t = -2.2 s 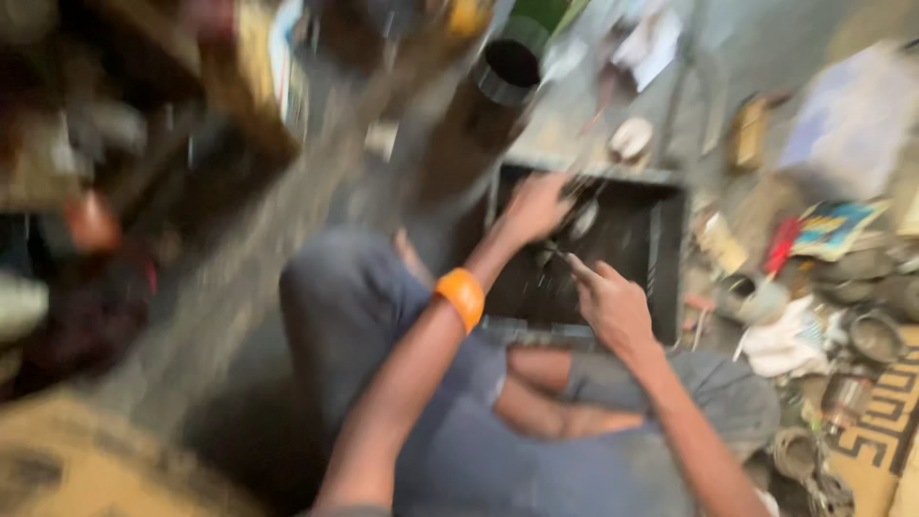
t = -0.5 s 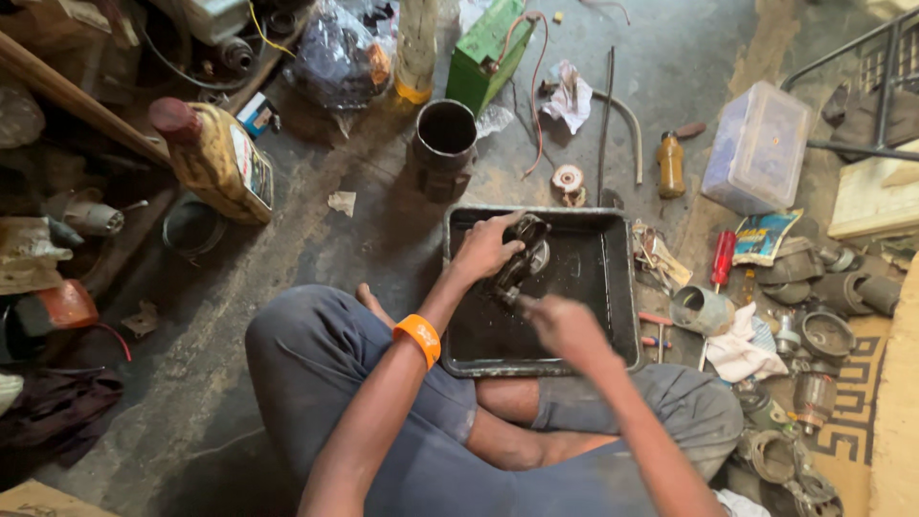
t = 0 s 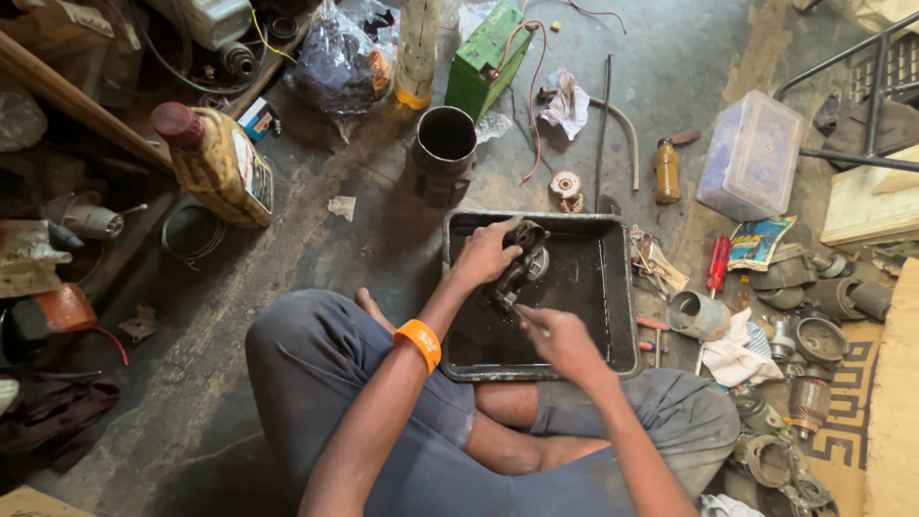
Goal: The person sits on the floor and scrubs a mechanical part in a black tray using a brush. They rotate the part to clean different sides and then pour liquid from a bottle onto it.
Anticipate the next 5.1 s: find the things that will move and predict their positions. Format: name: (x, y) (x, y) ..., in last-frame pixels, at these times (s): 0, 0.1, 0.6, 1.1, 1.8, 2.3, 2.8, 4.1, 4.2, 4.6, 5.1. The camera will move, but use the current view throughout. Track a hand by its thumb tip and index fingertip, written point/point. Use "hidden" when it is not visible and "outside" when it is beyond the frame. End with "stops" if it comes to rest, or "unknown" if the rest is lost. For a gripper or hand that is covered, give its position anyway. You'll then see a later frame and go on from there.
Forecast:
small cleaning brush: (524, 319) (539, 309) (530, 346) (530, 346) (530, 346) (521, 350) (526, 337) (562, 298) (556, 307) (553, 321) (554, 308)
left hand: (520, 250)/(519, 213) (520, 250)/(518, 213) (518, 241)/(515, 211) (516, 241)/(514, 208) (520, 231)/(521, 201) (516, 241)/(515, 212) (515, 240)/(516, 208) (514, 238)/(511, 209) (515, 236)/(511, 206) (515, 248)/(510, 222) (522, 218)/(517, 193)
right hand: (529, 321)/(524, 302) (537, 322)/(531, 304) (659, 425)/(614, 384) (707, 459)/(636, 448) (563, 345)/(561, 330) (549, 352)/(551, 340) (549, 345)/(549, 330) (567, 323)/(569, 308) (566, 319)/(569, 303) (566, 331)/(569, 321) (567, 319)/(563, 311)

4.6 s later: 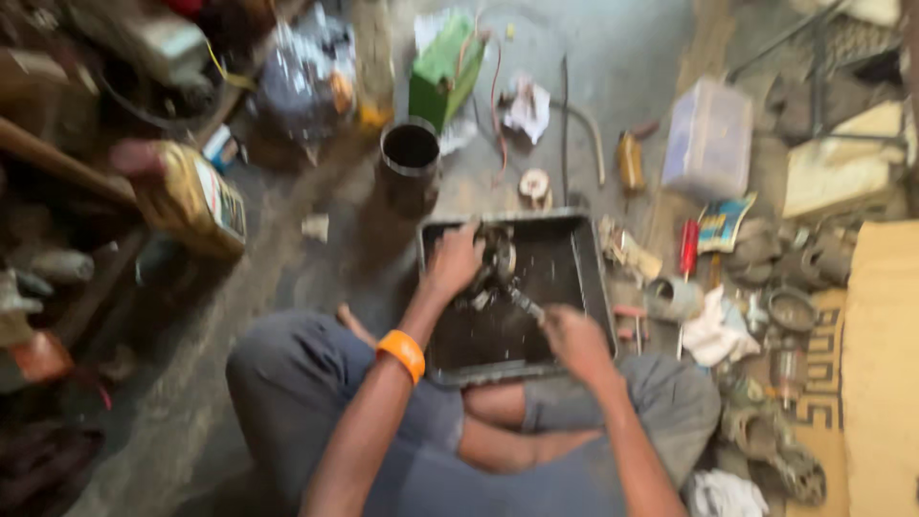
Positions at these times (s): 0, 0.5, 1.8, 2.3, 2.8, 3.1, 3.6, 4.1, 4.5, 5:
greasy metal motor housing: (492, 261) (498, 237) (496, 251) (495, 227) (494, 259) (489, 251) stops
small cleaning brush: (530, 307) (528, 294) (522, 302) (512, 255) (519, 283) (507, 285) (509, 284) (507, 274) (499, 297) (508, 289)
left hand: (483, 239)/(476, 213) (487, 208)/(479, 183) (483, 224)/(474, 187) (492, 228)/(487, 199) (483, 227)/(478, 202) (478, 233)/(478, 205) stops
right hand: (543, 315)/(545, 305) (542, 303)/(537, 296) (535, 301)/(529, 287) (536, 278)/(522, 260) (528, 295)/(508, 274) (522, 303)/(503, 284) (515, 298)/(503, 281) (520, 295)/(511, 278) (515, 309)/(499, 292) (518, 305)/(505, 286)

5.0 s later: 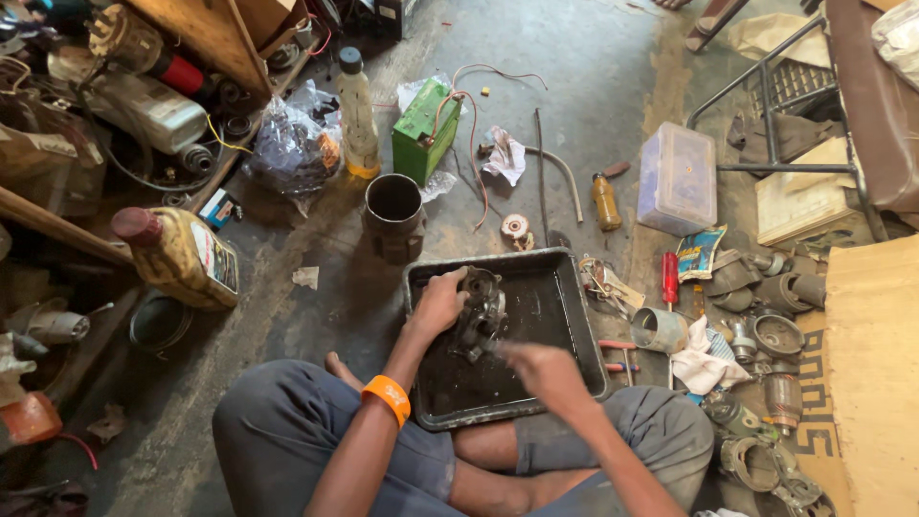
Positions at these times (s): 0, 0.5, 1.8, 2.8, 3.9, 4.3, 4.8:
greasy metal motor housing: (478, 309) (486, 313) (481, 309) (473, 298) (489, 286) (480, 300) (476, 301)
small cleaning brush: (501, 349) (506, 358) (502, 363) (517, 334) (501, 327) (493, 356) (495, 342)
left hand: (468, 293)/(466, 265) (470, 296)/(474, 270) (470, 289)/(463, 268) (451, 287)/(450, 280) (481, 284)/(472, 267) (477, 293)/(472, 278) (477, 294)/(470, 276)
right hand: (512, 366)/(499, 347) (508, 368)/(498, 351) (512, 371)/(505, 352) (527, 348)/(529, 334) (517, 354)/(505, 338) (506, 354)/(498, 337) (504, 352)/(500, 336)

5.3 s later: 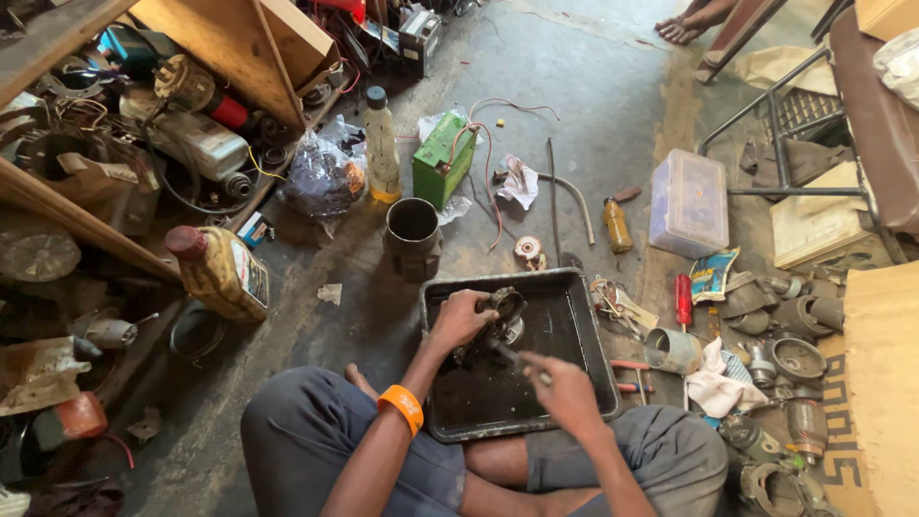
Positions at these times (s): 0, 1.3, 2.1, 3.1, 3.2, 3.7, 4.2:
small cleaning brush: (518, 360) (496, 374) (507, 363) (509, 376) (517, 369) (511, 374) (495, 369)
right hand: (525, 375)/(520, 359) (519, 380)/(508, 362) (522, 376)/(518, 362) (519, 379)/(515, 365) (518, 384)/(512, 370) (521, 381)/(517, 365) (507, 388)/(501, 368)

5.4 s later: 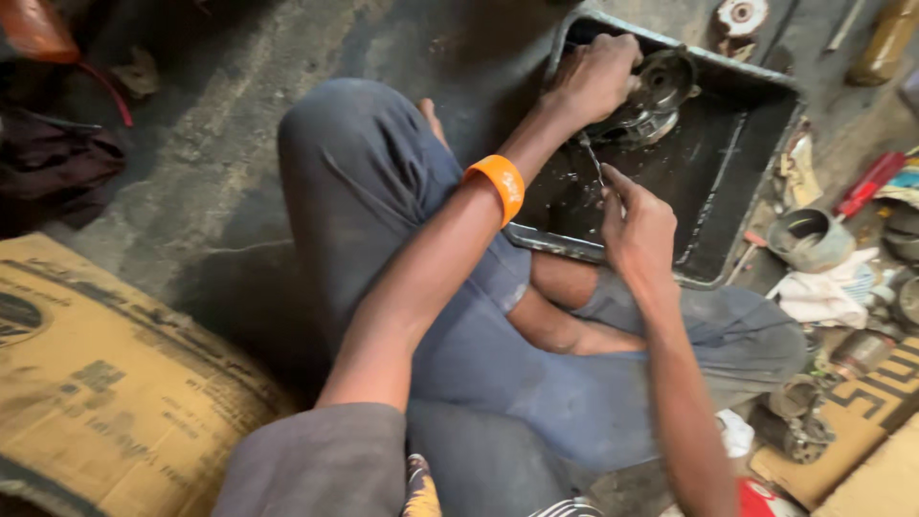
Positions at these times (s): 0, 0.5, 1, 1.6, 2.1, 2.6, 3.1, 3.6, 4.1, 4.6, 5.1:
greasy metal motor housing: (646, 103) (641, 99) (641, 106) (637, 109) (635, 99) (639, 125) (648, 119) (649, 122) (643, 112) (630, 113) (626, 106)
small cleaning brush: (599, 171) (584, 185) (585, 172) (639, 186) (632, 203) (645, 190) (624, 180) (644, 183) (644, 212) (641, 200) (626, 171)
left hand: (638, 82)/(631, 58) (615, 61)/(619, 60) (612, 70)/(614, 68) (607, 76)/(609, 77) (606, 75)/(606, 74) (639, 97)/(614, 90) (645, 96)/(630, 72) (649, 103)/(632, 78) (622, 89)/(620, 77) (605, 88)/(607, 81) (611, 102)/(602, 94)
right hand: (621, 195)/(611, 163) (585, 198)/(593, 179) (600, 198)/(598, 172) (641, 208)/(644, 187) (648, 229)/(650, 209) (648, 198)/(641, 185) (639, 198)/(633, 168) (655, 200)/(642, 166) (648, 227)/(656, 202) (640, 214)/(645, 193) (631, 211)/(635, 180)

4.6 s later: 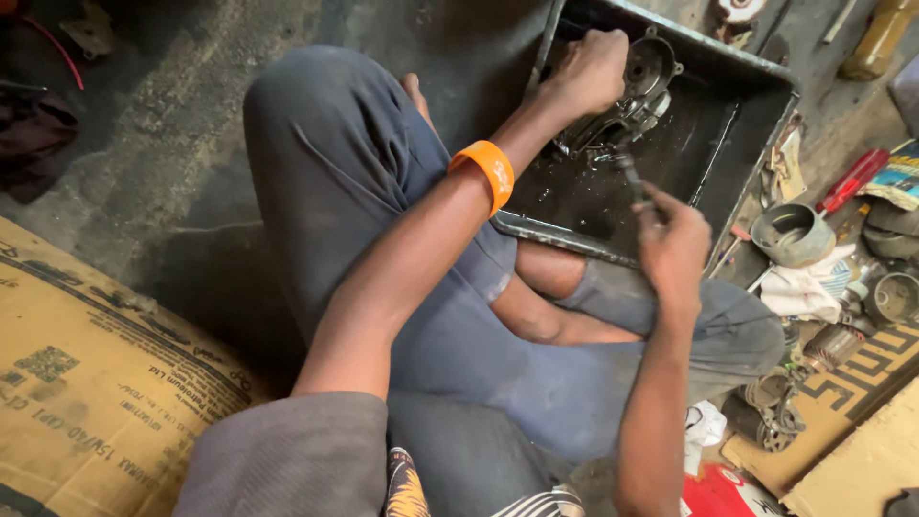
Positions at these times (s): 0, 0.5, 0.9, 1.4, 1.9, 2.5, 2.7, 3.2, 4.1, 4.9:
greasy metal motor housing: (632, 96) (628, 88) (608, 97) (612, 101) (606, 99) (606, 113) (590, 99) (606, 89) (644, 111) (647, 109)
small cleaning brush: (638, 188) (624, 157) (612, 157) (593, 180) (628, 208) (628, 196) (600, 186) (606, 177) (658, 155) (628, 164)
left hand: (608, 67)/(610, 60) (612, 83)/(603, 74) (613, 83)/(600, 62) (587, 61)/(592, 44) (572, 62)/(576, 49) (590, 89)/(582, 80) (569, 115)/(584, 52) (580, 108)/(583, 37) (600, 134)/(626, 105) (605, 125)/(608, 127)
right hand: (636, 203)/(642, 181) (627, 199)/(633, 167) (607, 189)/(617, 159) (585, 209)/(585, 181) (627, 222)/(632, 200) (620, 211)/(627, 194) (615, 198)/(627, 176) (622, 191)/(627, 170) (652, 178)/(653, 154) (627, 195)/(637, 167)

